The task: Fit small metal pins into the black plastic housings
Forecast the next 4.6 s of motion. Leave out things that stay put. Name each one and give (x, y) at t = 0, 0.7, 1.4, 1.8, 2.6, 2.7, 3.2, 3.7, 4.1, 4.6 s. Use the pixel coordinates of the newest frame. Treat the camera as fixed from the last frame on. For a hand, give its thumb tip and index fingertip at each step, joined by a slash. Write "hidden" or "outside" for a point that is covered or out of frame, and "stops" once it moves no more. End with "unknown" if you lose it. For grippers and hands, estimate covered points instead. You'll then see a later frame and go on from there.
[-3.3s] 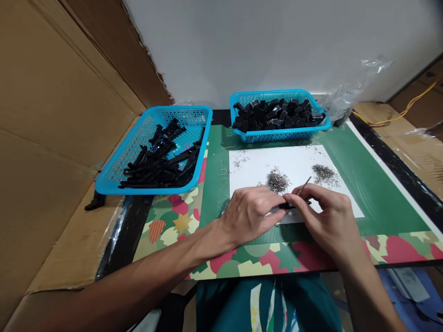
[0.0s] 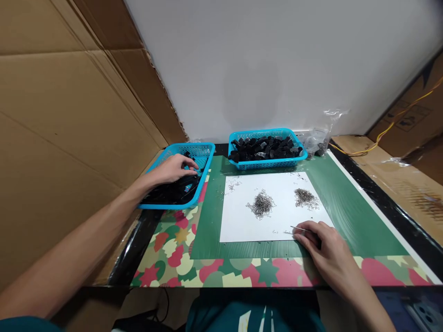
thin metal rod tool: (298, 229) (297, 230) (319, 252) (311, 255) (314, 263) (313, 264) (309, 259) (307, 263) (319, 254) (313, 240)
black plastic housing: hidden (186, 163) (259, 254) (259, 255) (256, 251) (256, 251) (259, 250) (260, 245) (274, 219) (270, 219)
left hand: (200, 173)/(198, 172) (191, 151)/(189, 154) (278, 234)/(280, 240) (276, 236)/(279, 240) (274, 230)/(273, 239) (274, 231)/(274, 239) (273, 229)/(275, 237) (269, 227)/(271, 232) (268, 223)/(266, 210) (269, 223)/(267, 218)
right hand: (297, 232)/(295, 236) (293, 233)/(295, 238) (284, 233)/(288, 241) (276, 234)/(277, 239) (275, 237)/(273, 235) (276, 239)/(274, 236) (278, 230)/(278, 234) (277, 235)/(279, 243) (288, 230)/(291, 239) (291, 223)/(293, 230)

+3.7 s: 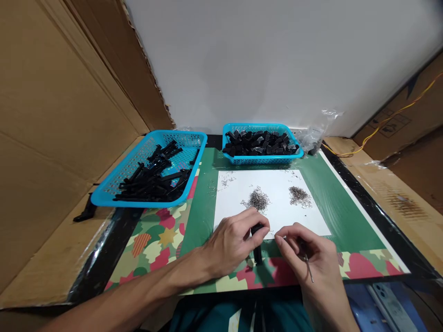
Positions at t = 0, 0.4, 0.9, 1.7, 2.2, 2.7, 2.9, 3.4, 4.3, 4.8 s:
thin metal rod tool: (307, 265) (317, 254) (309, 239) (297, 227) (296, 232) (302, 224) (306, 222) (317, 216) (302, 211) (299, 211)
black plastic housing: (258, 247) (271, 219) (267, 218) (267, 222) (268, 221) (268, 221) (268, 220) (267, 222) (268, 225) (269, 220)
left hand: (267, 228)/(268, 232) (266, 224)/(263, 209) (266, 223)/(262, 217) (267, 228)/(271, 221) (267, 226)/(271, 227) (267, 227)/(266, 233) (266, 226)/(270, 225) (268, 231)/(274, 218) stops
right hand: (277, 237)/(277, 244) (287, 230)/(289, 239) (288, 223)/(288, 229) (281, 217)/(282, 225) (280, 216)/(284, 225) (281, 218)/(284, 227) (292, 214)/(285, 215) (302, 207)/(287, 213) (287, 213)/(286, 219) (285, 212)/(283, 217)

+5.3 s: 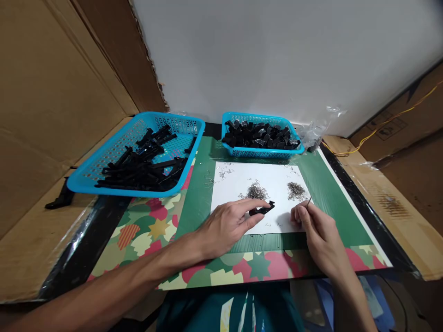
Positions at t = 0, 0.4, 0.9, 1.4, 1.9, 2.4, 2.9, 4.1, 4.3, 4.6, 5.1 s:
thin metal rod tool: (308, 202) (290, 225) (285, 223) (276, 215) (271, 209) (271, 209) (278, 218) (276, 245) (275, 245) (280, 243) (289, 236)
black plastic housing: (262, 209) (266, 196) (264, 197) (259, 192) (250, 184) (251, 186) (259, 195) (269, 204) (270, 204) (270, 209) (272, 213)
left hand: (263, 216)/(271, 207) (261, 209)/(273, 207) (262, 216)/(272, 216) (260, 210)/(267, 211) (253, 197)/(259, 201) (254, 204)/(261, 204) (262, 215)/(262, 216) (262, 220)/(270, 200) (262, 220)/(271, 203) (265, 221)/(276, 210) (268, 223)/(271, 205)
right hand: (298, 207)/(295, 223) (285, 227)/(282, 226) (286, 226)/(285, 231) (278, 220)/(278, 228) (267, 209)/(268, 213) (267, 208)/(266, 213) (264, 215)/(263, 217) (272, 219)/(264, 222) (272, 219)/(264, 221) (272, 220)/(265, 224) (279, 218)/(272, 221)

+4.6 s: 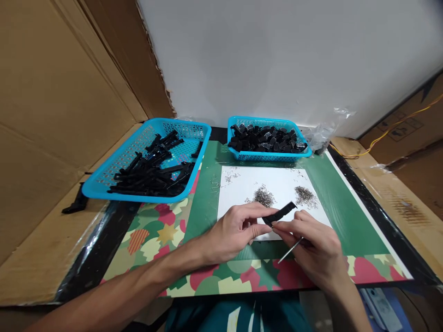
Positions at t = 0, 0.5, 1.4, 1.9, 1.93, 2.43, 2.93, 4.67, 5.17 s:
thin metal rod tool: (290, 250) (300, 243) (292, 220) (289, 208) (288, 209) (288, 208) (286, 212) hidden (322, 227)
black plastic housing: (279, 214) (281, 218) (270, 221) (266, 223) (266, 224) (268, 224) (268, 223) hidden hidden
left hand: (274, 227)/(285, 215) (278, 229)/(279, 210) (265, 227)/(268, 222) (265, 228)/(267, 224) (265, 228)/(267, 224) (267, 228)/(266, 227) (267, 228)/(267, 226) (218, 121)/(216, 117) (193, 156)/(189, 155)
right hand: (281, 226)/(275, 229) (289, 223)/(282, 227) (287, 215)/(280, 217) (276, 214)/(272, 221) (275, 215)/(271, 222) (275, 215)/(273, 221) (276, 216)/(275, 224) unknown

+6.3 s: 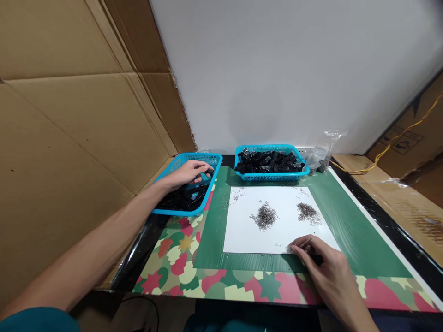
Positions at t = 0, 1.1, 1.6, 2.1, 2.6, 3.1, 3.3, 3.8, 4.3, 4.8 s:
thin metal rod tool: (305, 243) (301, 252) (304, 248) (290, 247) (282, 248) (267, 254) (271, 250) (274, 254) (278, 259) (271, 255)
black plastic housing: (207, 173) (279, 223) (280, 225) (280, 228) (269, 212) (268, 213) (268, 213) (276, 217) (264, 211) (266, 212)
left hand: (213, 166)/(213, 172) (271, 234)/(278, 237) (272, 237)/(279, 239) (275, 241)/(277, 243) (266, 223)/(272, 225) (266, 224)/(271, 227) (267, 225)/(271, 226) (273, 239)/(276, 232) (262, 224)/(269, 222) (263, 225)/(269, 224)
right hand: (294, 244)/(294, 252) (296, 249)/(293, 255) (297, 248)/(298, 256) (278, 240)/(280, 248) (279, 248)/(276, 247) (273, 248)/(271, 255) (276, 247)/(272, 255) (282, 233)/(283, 242) (275, 250)/(271, 256) (280, 247)/(275, 254)

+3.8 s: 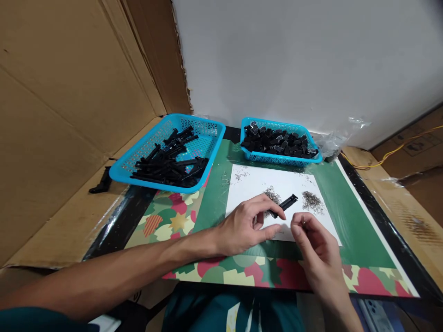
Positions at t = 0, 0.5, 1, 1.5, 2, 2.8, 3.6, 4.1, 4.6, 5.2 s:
thin metal rod tool: (274, 240) (279, 246) (271, 241) (271, 241) (277, 240) (319, 255) (310, 248) (297, 254) (308, 238) (298, 231)
black plastic housing: (284, 205) (272, 196) (272, 198) (274, 198) (276, 202) (294, 224) (287, 217) (282, 217) (278, 221) (278, 223)
left hand: (283, 229)/(285, 221) (269, 210)/(276, 209) (269, 211)/(276, 211) (269, 212)/(276, 211) (270, 216)/(278, 214) (290, 246)/(290, 240) (286, 232)/(283, 233) (278, 230)/(278, 228) (278, 230)/(288, 217) (280, 231)/(287, 221)
right hand: (294, 223)/(292, 232) (276, 236)/(270, 241) (281, 234)/(275, 240) (277, 239)/(276, 236) (278, 237)/(278, 243) (288, 235)/(292, 240) (284, 234)/(288, 234) (288, 233)/(282, 239) (299, 226)/(296, 230) (292, 222)/(290, 227)

